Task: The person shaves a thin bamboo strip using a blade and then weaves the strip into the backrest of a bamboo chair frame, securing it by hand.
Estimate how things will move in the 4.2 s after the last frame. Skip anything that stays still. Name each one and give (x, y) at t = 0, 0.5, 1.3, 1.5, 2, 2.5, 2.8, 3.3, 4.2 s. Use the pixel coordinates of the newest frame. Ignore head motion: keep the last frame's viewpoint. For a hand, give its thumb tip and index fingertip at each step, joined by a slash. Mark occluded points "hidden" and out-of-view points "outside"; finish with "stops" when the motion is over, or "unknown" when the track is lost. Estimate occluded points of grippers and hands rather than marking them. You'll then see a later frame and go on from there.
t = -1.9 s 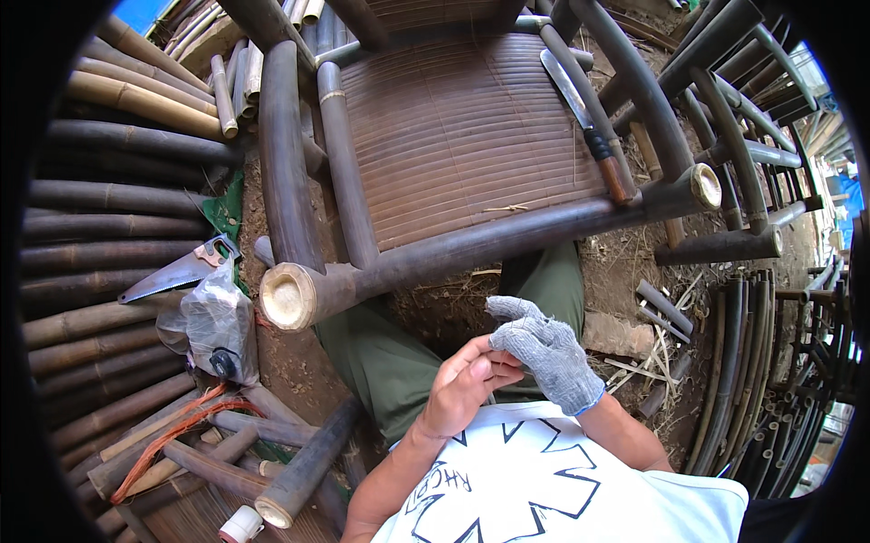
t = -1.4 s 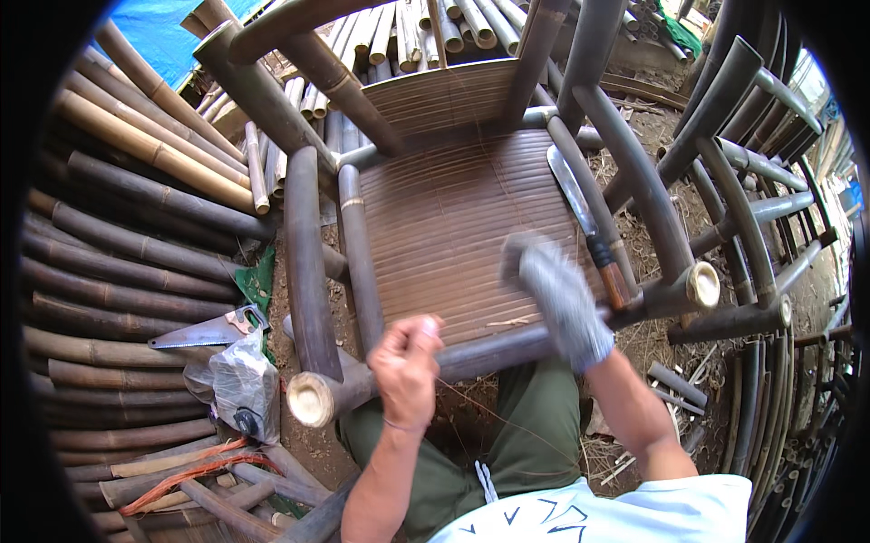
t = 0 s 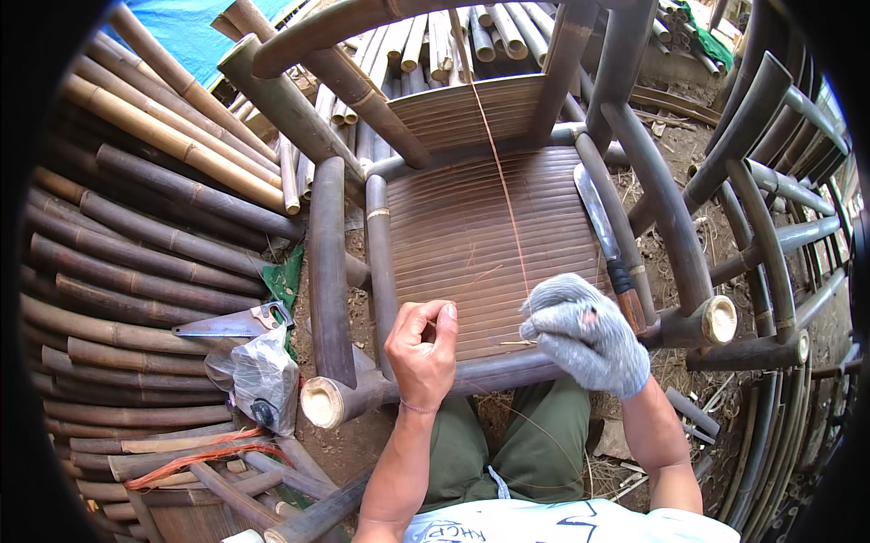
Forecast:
thin copper wire: (511, 217) (499, 221) (485, 223) (487, 220) (497, 227) (482, 253) (481, 253) (497, 252) (489, 234)
left hand: (448, 308)/(449, 308) (481, 325)/(482, 325) (491, 350)/(490, 336) (480, 328)/(474, 316) (490, 335)/(482, 327) (486, 363)/(484, 358) (471, 360)/(468, 354) (501, 372)/(509, 360) (476, 324)/(477, 319)
right hand: (539, 344)/(524, 326) (522, 320)/(521, 299) (502, 353)/(483, 326) (492, 334)/(493, 316) (505, 345)/(510, 328) (522, 373)/(517, 341) (503, 348)/(508, 337) (516, 371)/(522, 371) (497, 335)/(503, 324)

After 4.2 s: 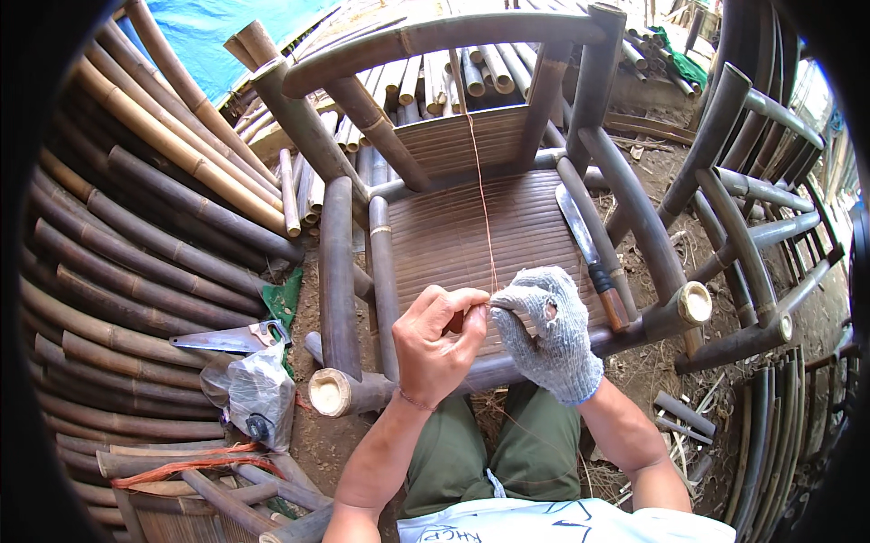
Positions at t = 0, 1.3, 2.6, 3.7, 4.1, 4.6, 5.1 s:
machete with wooden handle: (590, 255) (590, 255) (693, 376) (632, 538) (682, 459) (630, 451) (634, 455)
thin flat bamboo strip: hidden hidden hidden (682, 431) (671, 442) (643, 435) (643, 441)
thin copper wire: (487, 228) (597, 198) hidden hidden hidden hidden hidden
left hand: (477, 305)/(478, 299) (471, 460)/(477, 452) (377, 368)/(390, 336) (655, 425)/(656, 423) (649, 466)/(648, 462) (606, 475)/(604, 470) (613, 469)/(615, 464)
right hand: (496, 315)/(500, 300) (736, 385)/(724, 369) (664, 452)/(701, 413) outside (666, 485)/(678, 481) (637, 471)/(641, 474) (635, 479)/(639, 481)

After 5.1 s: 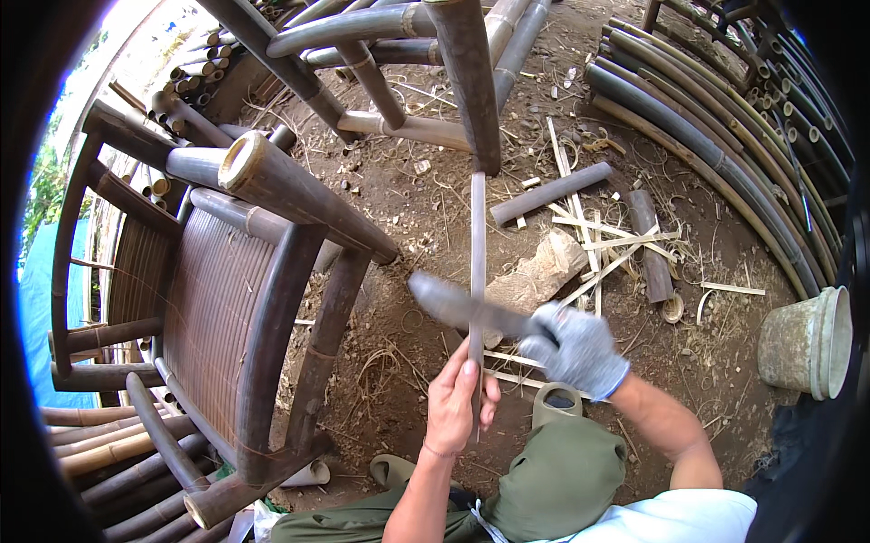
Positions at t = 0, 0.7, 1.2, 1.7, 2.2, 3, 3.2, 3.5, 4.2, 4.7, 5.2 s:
machete with wooden handle: (489, 315) (626, 235) (566, 257) (489, 325) (485, 354) (618, 236) (648, 235) (611, 282) (543, 266) (539, 267) (548, 243)
thin flat bamboo strip: (477, 292) (508, 348) (509, 376) (494, 300) (489, 299) (532, 374) (519, 349) (446, 298) (526, 282) (529, 279) (544, 250)
left hand: (470, 362)/(483, 345) (484, 431)/(491, 407) (513, 376)/(498, 345) (488, 384)/(488, 366) (481, 368)/(486, 345) (485, 446)/(494, 430) (414, 415)/(421, 409) (327, 307)/(330, 289) (524, 289)/(512, 267) (529, 297)/(523, 270) (530, 259)/(523, 227)
right hand: (525, 337)/(547, 326) (607, 213)/(599, 238) (540, 281)/(536, 295) (521, 343)/(547, 331) (514, 368)/(542, 348) (582, 280)/(569, 276) (609, 271)/(599, 270) (599, 313)/(594, 308) (576, 345)/(573, 329) (571, 349)/(571, 331) (576, 316)/(583, 313)

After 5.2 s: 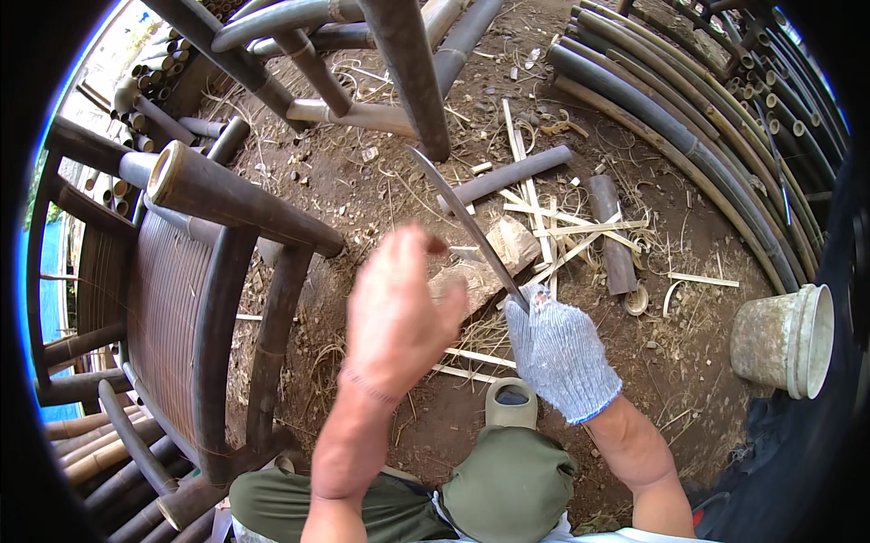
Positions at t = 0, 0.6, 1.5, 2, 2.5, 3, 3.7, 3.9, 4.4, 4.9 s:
machete with wooden handle: (478, 238) (467, 262) (481, 287) (414, 312) (481, 291) (489, 291) (440, 346) (478, 269) (431, 343) (522, 206)
thin flat bamboo strip: (462, 250) (459, 224) (495, 287) (461, 305) (475, 301) (450, 346) (453, 308) (458, 339) (443, 294) (477, 346)
left hand: (446, 261)/(436, 225) (482, 162)/(468, 157) (471, 306)/(476, 317) (393, 353)/(415, 359) (401, 362)/(416, 368) (416, 416)/(396, 350) (444, 395)/(444, 380) (440, 425)/(439, 405) (437, 358)/(447, 336) (447, 429)/(453, 404)
right hand: (509, 319)/(520, 315) (492, 295)/(501, 298) (493, 316)/(507, 324) (474, 339)/(482, 337) (494, 312)/(505, 323) (509, 317)/(516, 317) (469, 366)/(496, 347) (495, 303)/(524, 298) (466, 364)/(497, 345) (526, 259)/(544, 271)

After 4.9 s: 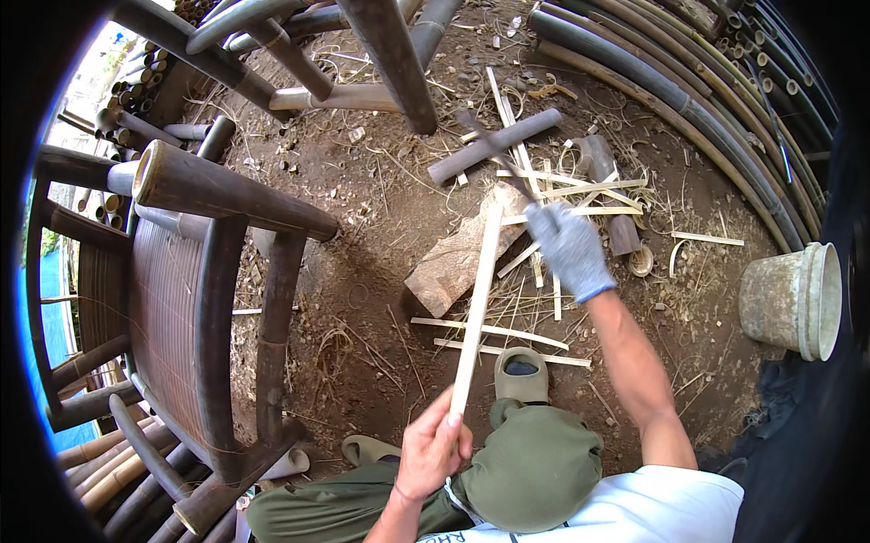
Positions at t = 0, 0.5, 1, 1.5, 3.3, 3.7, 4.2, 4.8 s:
machete with wooden handle: (510, 170) (510, 215) (431, 295) (421, 321) hidden hidden hidden hidden
thin flat bamboo strip: (476, 315) (448, 367) (440, 273) (440, 295) (46, 229) (65, 287) (72, 293) (74, 295)
left hand: (452, 403)/(458, 378) (462, 332)/(451, 306) (434, 353)/(433, 333) (433, 345)/(443, 324) (50, 246)/(47, 223) (67, 241)/(74, 263) (68, 250)/(78, 269) (68, 255)/(70, 255)
right hand: (519, 223)/(540, 235) (483, 250)/(475, 263) (460, 329)/(488, 304) (465, 324)/(487, 303) (129, 163)/(128, 136) (157, 179)/(162, 151) stops

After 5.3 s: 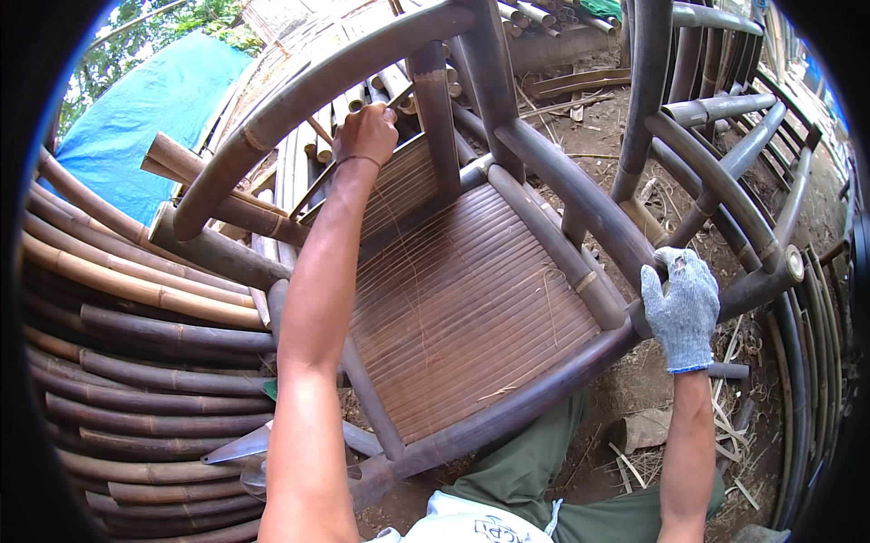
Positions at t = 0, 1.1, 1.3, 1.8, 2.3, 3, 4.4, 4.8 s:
machete with wooden handle: hidden (695, 404) (739, 430) (434, 139) (420, 129) (436, 165) (532, 258) hidden
thin flat bamboo strip: (356, 144) (355, 143) (356, 146) (364, 144) (363, 153) (350, 173) (358, 170) (358, 170)
thin copper wire: (415, 292) (415, 292) (415, 292) (415, 292) (415, 292) (415, 292) (415, 292) (401, 210)
left hand: (391, 110)/(385, 108) (320, 221)/(302, 192) (328, 219)/(304, 181) (345, 216)/(314, 177) (346, 220)/(316, 179) (340, 229)/(320, 189) (371, 224)/(391, 191) (456, 257)/(456, 256)
right hand: (650, 267)/(663, 255) (705, 449)/(718, 446) (757, 419)/(768, 404) (438, 196)/(462, 178) (415, 176)/(442, 157) (432, 213)/(458, 192) (535, 317)/(554, 305) (460, 266)/(476, 233)

